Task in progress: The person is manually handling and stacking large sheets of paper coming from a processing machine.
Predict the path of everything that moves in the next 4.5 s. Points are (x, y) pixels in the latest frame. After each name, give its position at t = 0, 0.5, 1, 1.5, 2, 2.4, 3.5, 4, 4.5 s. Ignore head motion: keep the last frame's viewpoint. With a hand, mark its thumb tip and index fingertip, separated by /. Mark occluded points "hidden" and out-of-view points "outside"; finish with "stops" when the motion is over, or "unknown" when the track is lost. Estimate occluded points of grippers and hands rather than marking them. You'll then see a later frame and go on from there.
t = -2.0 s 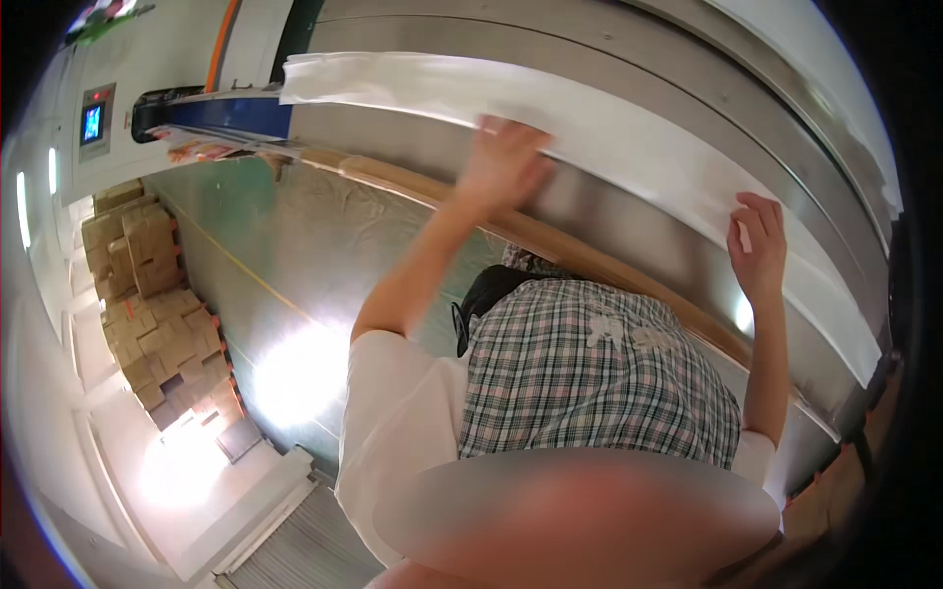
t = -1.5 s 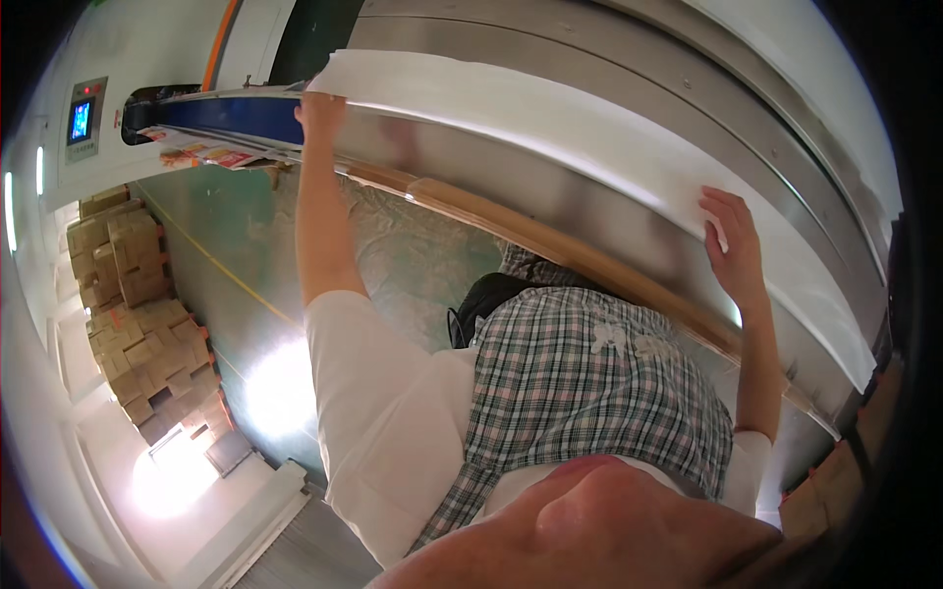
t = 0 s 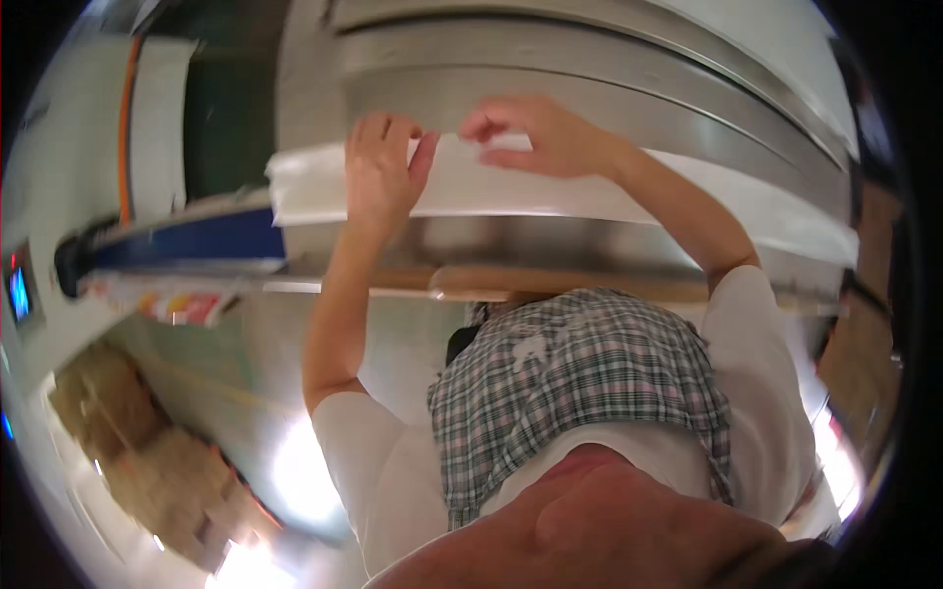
long white paper bundle: (604, 184) (629, 196) (698, 181) (767, 203) (666, 213) (570, 246) (86, 160) stops
left hand: (416, 140)/(405, 142) (337, 181)/(329, 191) (416, 148)/(392, 151) (457, 145)/(422, 144) (419, 201)/(398, 176) (518, 216)/(493, 184) outside outside outside
right hand: (484, 161)/(471, 139) (758, 224)/(747, 207) (808, 211)/(809, 197) (830, 203)/(829, 198) (794, 214)/(783, 186) (737, 230)/(716, 205) (631, 95)/(634, 92) stops

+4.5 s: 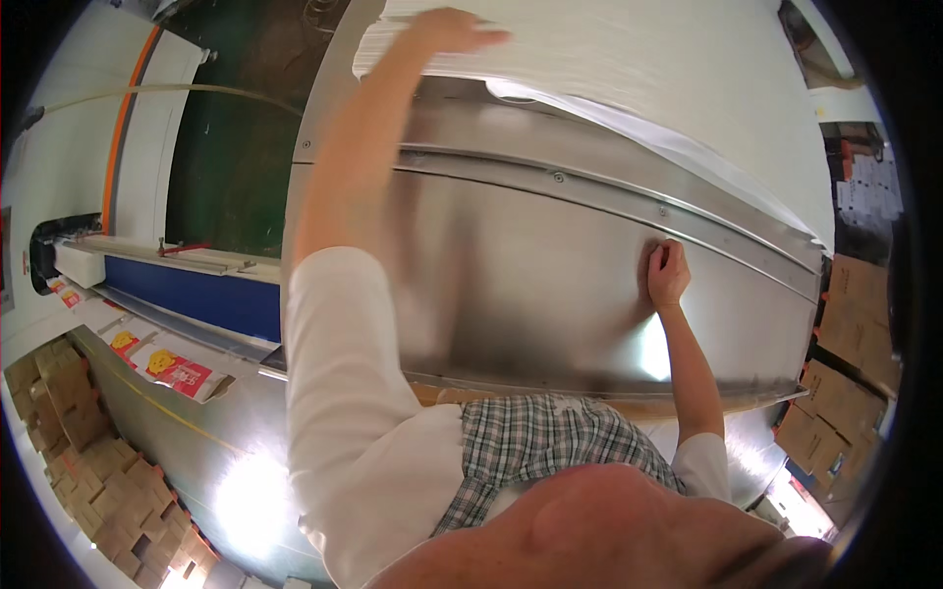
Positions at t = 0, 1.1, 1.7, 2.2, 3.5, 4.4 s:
long white paper bundle: hidden (698, 151) (721, 159) (769, 208) (648, 293) (663, 296)
left hand: (495, 47)/(468, 27) (446, 118)/(438, 46) (391, 96)/(392, 47) (348, 76)/(337, 18) (382, 219)/(396, 201) (562, 321)/(567, 293)
right hand: (655, 244)/(658, 243) (775, 205)/(774, 171) (801, 233)/(809, 208) (832, 269)/(844, 252) (789, 325)/(779, 308) (627, 314)/(628, 304)

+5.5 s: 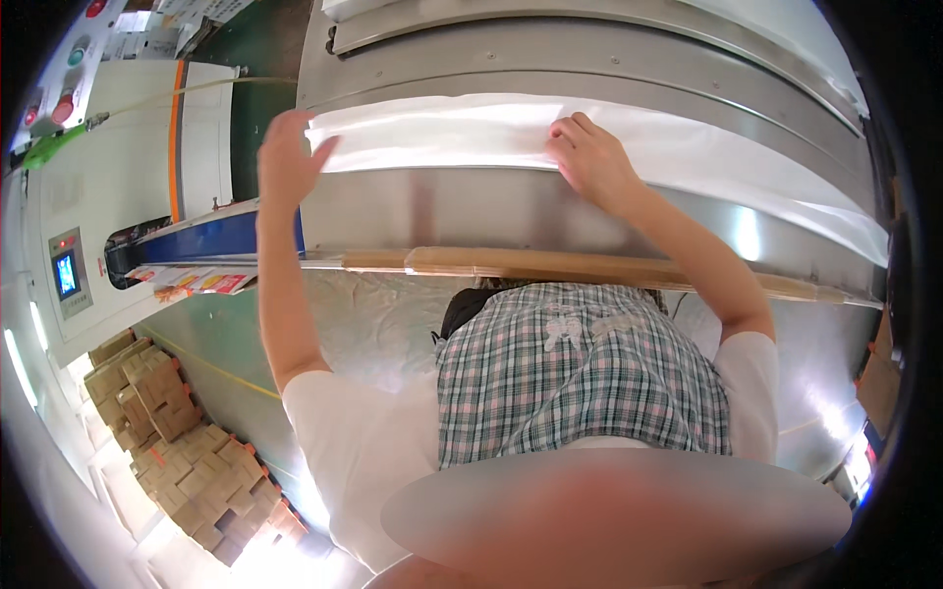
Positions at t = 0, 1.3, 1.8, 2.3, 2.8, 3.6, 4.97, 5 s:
long white paper bundle: (604, 140) (657, 157) (656, 161) (550, 182) (418, 190) (137, 211) stops
left hand: (342, 139)/(322, 115) (423, 151)/(402, 149) (427, 156)/(409, 157) (435, 201)/(412, 178) (453, 200)/(424, 181) (347, 53)/(344, 49) outside outside
right hand: (566, 158)/(561, 153) (856, 199)/(857, 192) (833, 159)/(834, 156) (804, 197)/(794, 178) (662, 194)/(645, 166) (580, 71)/(582, 67) (575, 69)/(578, 66) (566, 62)/(568, 58)

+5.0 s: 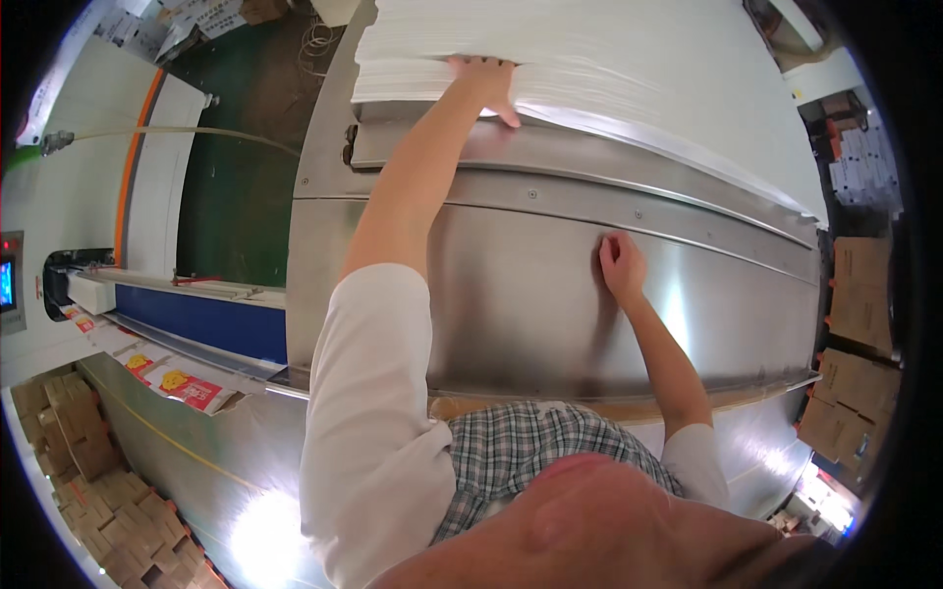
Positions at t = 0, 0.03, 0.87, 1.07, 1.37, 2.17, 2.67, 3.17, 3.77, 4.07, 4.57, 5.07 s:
long white paper bundle: (619, 106) (617, 107) (668, 153) (690, 148) (722, 162) (766, 238) (680, 364) (679, 335) (684, 312) (683, 302) (654, 301) (675, 302)
left hand: (523, 120)/(513, 67) (511, 120)/(504, 66) (464, 147)/(456, 86) (429, 149)/(423, 88) (418, 141)/(427, 92) (357, 155)/(347, 95) (381, 362)/(375, 330) (369, 313)/(380, 277) (544, 292)/(554, 272) (611, 349)/(618, 326) (439, 270)/(422, 242) (545, 219)/(524, 208)
right hand: (607, 240)/(610, 237) (602, 233)/(605, 228) (741, 171)/(744, 150) (779, 210)/(770, 170) (810, 223)/(814, 201) (844, 280)/(850, 264) (789, 363)/(795, 346) (801, 333)/(790, 312) (791, 284)/(792, 272) (666, 291)/(673, 267) (642, 327)/(644, 328) (633, 314)/(632, 306)

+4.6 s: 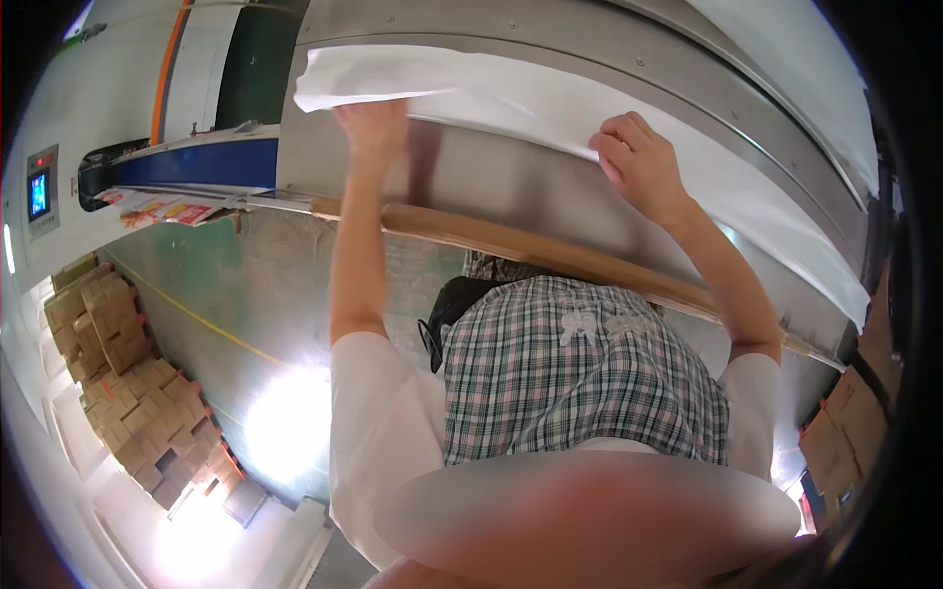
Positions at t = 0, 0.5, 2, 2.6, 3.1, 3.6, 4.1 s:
long white paper bundle: (626, 130) (653, 136) (683, 179) (730, 196) (675, 172) (604, 175) (477, 152)
left hand: (400, 91)/(384, 66) (489, 32)/(472, 27) (490, 107)/(461, 103) (488, 109)/(462, 105) (469, 126)/(456, 120) (499, 157)/(479, 131) (519, 161)/(496, 142)
right hand: (605, 150)/(603, 145) (601, 141)/(593, 125) (853, 288)/(854, 284) (856, 272)/(857, 268) (837, 210)/(836, 202) (801, 256)/(793, 233) (669, 199)/(654, 170)

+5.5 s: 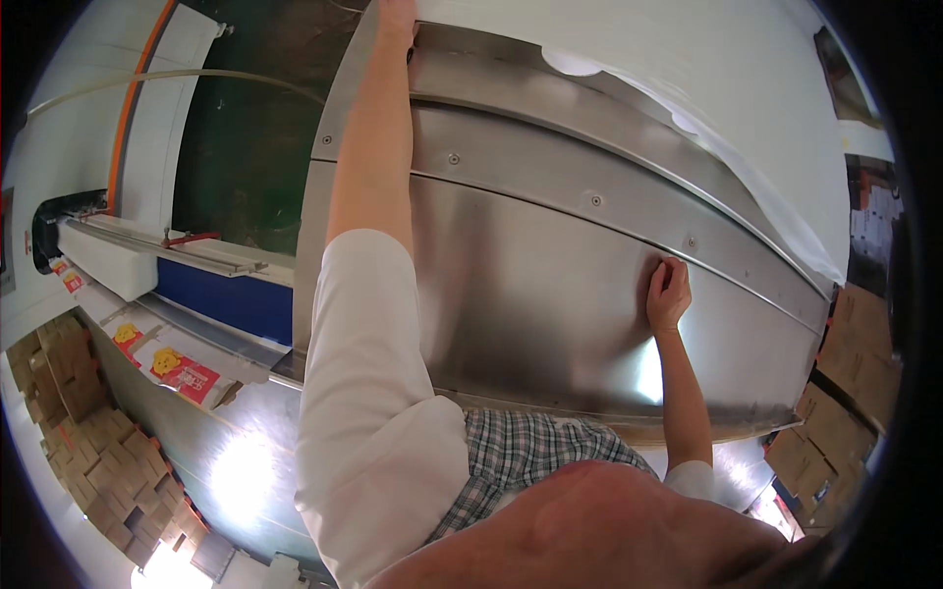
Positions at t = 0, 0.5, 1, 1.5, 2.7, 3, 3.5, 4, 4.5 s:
long white paper bundle: hidden (653, 80) (691, 112) (717, 153) (754, 194) (775, 217) (771, 276) (691, 338) (692, 318)
left hand: (403, 0)/(407, 1) outside/(396, 2) (601, 68)/(565, 28) (577, 118)/(584, 54) (427, 97)/(446, 40) (445, 67)/(460, 21) (488, 106)/(512, 55) (459, 279)/(463, 246) (453, 243)/(459, 207)
right hand: (664, 265)/(667, 261) (657, 259)/(659, 255) (658, 265)/(661, 262) (633, 107)/(637, 87) (820, 263)/(829, 237) (832, 277)/(843, 261) (824, 344)/(833, 328) (770, 371)/(777, 356) (788, 351)/(781, 332)

